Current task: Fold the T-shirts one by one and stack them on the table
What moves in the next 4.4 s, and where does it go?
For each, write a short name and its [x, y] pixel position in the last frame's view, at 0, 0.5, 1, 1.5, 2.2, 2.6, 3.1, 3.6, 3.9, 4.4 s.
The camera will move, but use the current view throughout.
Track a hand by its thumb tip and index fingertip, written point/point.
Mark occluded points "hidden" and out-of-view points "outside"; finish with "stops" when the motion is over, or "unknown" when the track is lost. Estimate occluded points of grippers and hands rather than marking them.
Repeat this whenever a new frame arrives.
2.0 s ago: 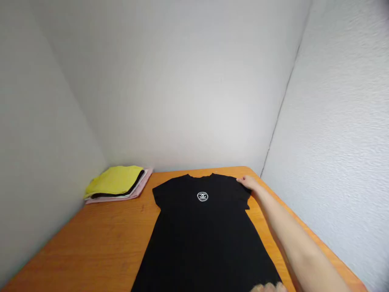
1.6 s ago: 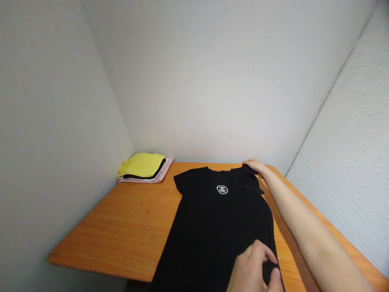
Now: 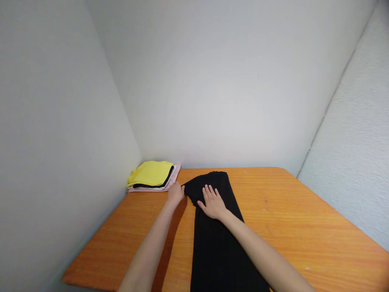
black T-shirt with round white logo: [218, 234] [217, 234] [227, 219] [226, 243] [229, 258] [239, 256] [228, 231] [220, 226] [215, 224] [214, 224]
left hand: [184, 187]/[181, 186] [195, 179]/[192, 179] [221, 195]/[219, 188] [221, 194]/[219, 186] outside [196, 229]/[194, 239] [207, 197]/[200, 198] [208, 201]/[204, 199] [204, 194]/[197, 186] [199, 198]/[194, 193]
right hand: [198, 201]/[203, 189] [197, 204]/[203, 193] [198, 248]/[203, 218] outside outside [272, 240]/[260, 232] [230, 209]/[233, 196] [215, 234]/[221, 210] [216, 259]/[215, 227] [228, 233]/[235, 219]

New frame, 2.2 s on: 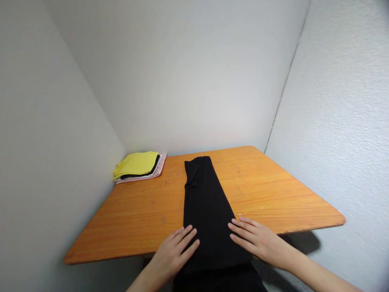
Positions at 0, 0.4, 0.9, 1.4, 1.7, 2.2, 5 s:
black T-shirt with round white logo: [208, 213] [214, 209] [210, 200] [205, 197] [202, 193] [201, 196] [293, 195]
yellow T-shirt: [137, 163] [137, 163] [137, 163] [137, 163] [137, 163] [137, 163] [195, 214]
left hand: [184, 255]/[200, 247] [181, 196]/[180, 205] [191, 176]/[185, 179] [193, 179]/[189, 179] [188, 173]/[182, 167] [185, 178]/[180, 175] [173, 200]/[175, 203]
right hand: [251, 245]/[230, 242] [236, 192]/[230, 190] [210, 182]/[213, 171] [199, 201]/[203, 184] [200, 217]/[198, 195] [208, 198]/[214, 188] [241, 201]/[239, 194]

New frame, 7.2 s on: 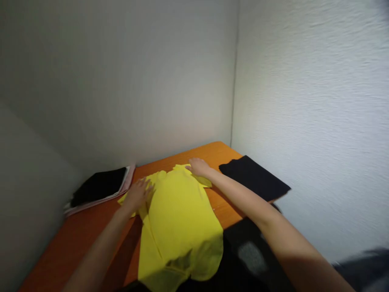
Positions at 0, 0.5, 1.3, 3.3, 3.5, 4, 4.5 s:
yellow T-shirt: [179, 219] [185, 210] [183, 206] [191, 204] [185, 208] [168, 229] [171, 223]
left hand: [157, 187]/[153, 181] [154, 186]/[154, 179] [153, 230]/[157, 207] [244, 238]/[241, 232] [225, 240]/[224, 234] [152, 287]/[149, 283] outside/[161, 284]
right hand: [186, 167]/[188, 163] [189, 167]/[190, 159] [195, 191]/[196, 176] unknown

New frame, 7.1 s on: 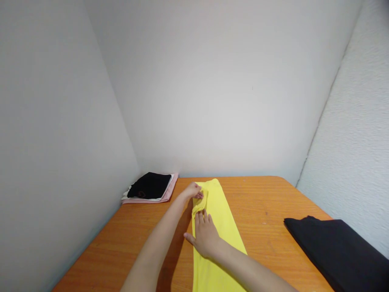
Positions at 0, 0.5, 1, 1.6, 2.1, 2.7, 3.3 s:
yellow T-shirt: [220, 231] [219, 229] [216, 254] [217, 272] [222, 274] [228, 281] [231, 251]
left hand: [205, 190]/[203, 191] [204, 207]/[206, 195] [201, 200]/[204, 193] [198, 239]/[206, 221] outside [198, 223]/[198, 225] [214, 202]/[209, 204]
right hand: [184, 235]/[196, 214] [185, 259]/[188, 230] outside outside/[243, 280] outside [252, 235]/[248, 247] [248, 241]/[249, 237]

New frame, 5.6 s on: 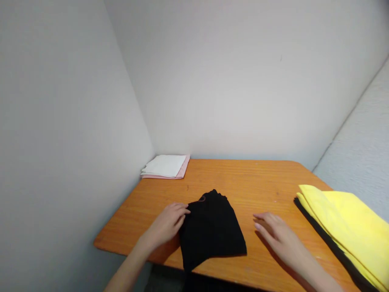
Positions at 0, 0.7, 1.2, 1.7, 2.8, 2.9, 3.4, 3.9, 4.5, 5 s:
black T-shirt with WE11DONE heart print: [211, 229] [208, 232] [230, 279] [256, 264] [232, 220] [231, 221] [232, 226] [205, 227] [201, 230] [206, 232]
left hand: [185, 219]/[193, 218] [214, 242]/[214, 246] [156, 232]/[162, 229] [166, 191]/[165, 189] [257, 233]/[254, 211] outside/[291, 250] [291, 290]/[291, 277] [187, 253]/[186, 253] [179, 257]/[183, 253] [159, 217]/[160, 219]
right hand: [254, 230]/[252, 225] [229, 245]/[235, 225] [301, 254]/[292, 231] unknown

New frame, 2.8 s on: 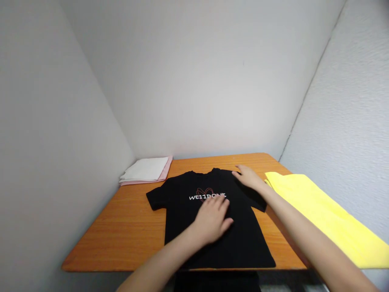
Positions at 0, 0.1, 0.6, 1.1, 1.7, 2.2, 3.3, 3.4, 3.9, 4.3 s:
black T-shirt with WE11DONE heart print: [210, 213] [209, 214] [211, 218] [187, 223] [185, 226] [188, 228] [193, 214] [192, 214] [191, 225] [192, 226]
left hand: [231, 221]/[229, 201] [266, 267]/[257, 230] [257, 263]/[256, 252] [166, 253]/[166, 253] [160, 259]/[163, 254] [137, 223]/[139, 225] [185, 184]/[186, 187] [183, 189]/[188, 190] [187, 199]/[191, 189] [162, 287]/[183, 239]
right hand: [232, 173]/[234, 167] [234, 169]/[236, 166] [237, 174]/[241, 175] [182, 167]/[185, 163] [184, 184]/[188, 182] [169, 188]/[168, 187] [159, 256]/[170, 220] [162, 266]/[170, 226] outside/[162, 266] [227, 275]/[205, 256]

